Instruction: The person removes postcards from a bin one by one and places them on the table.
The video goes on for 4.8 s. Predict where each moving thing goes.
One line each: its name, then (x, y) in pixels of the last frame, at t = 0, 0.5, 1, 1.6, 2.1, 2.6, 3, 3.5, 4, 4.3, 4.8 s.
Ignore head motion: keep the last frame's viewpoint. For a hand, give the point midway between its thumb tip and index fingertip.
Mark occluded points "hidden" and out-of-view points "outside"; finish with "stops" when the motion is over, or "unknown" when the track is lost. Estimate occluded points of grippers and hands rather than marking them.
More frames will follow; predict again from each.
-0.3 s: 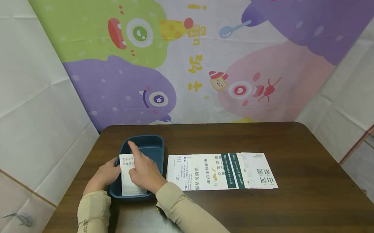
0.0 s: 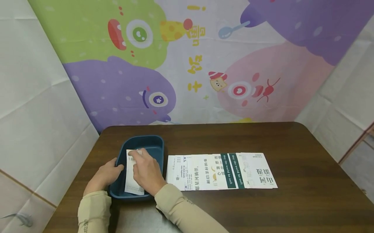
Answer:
white postcard with small gray text: (136, 172) (132, 157) (200, 140) (273, 163) (267, 168) (267, 169) (267, 170) (267, 170) (266, 170) (266, 171) hidden
right hand: (132, 157) (137, 156) (205, 135) (274, 155) (269, 160) (268, 163) stops

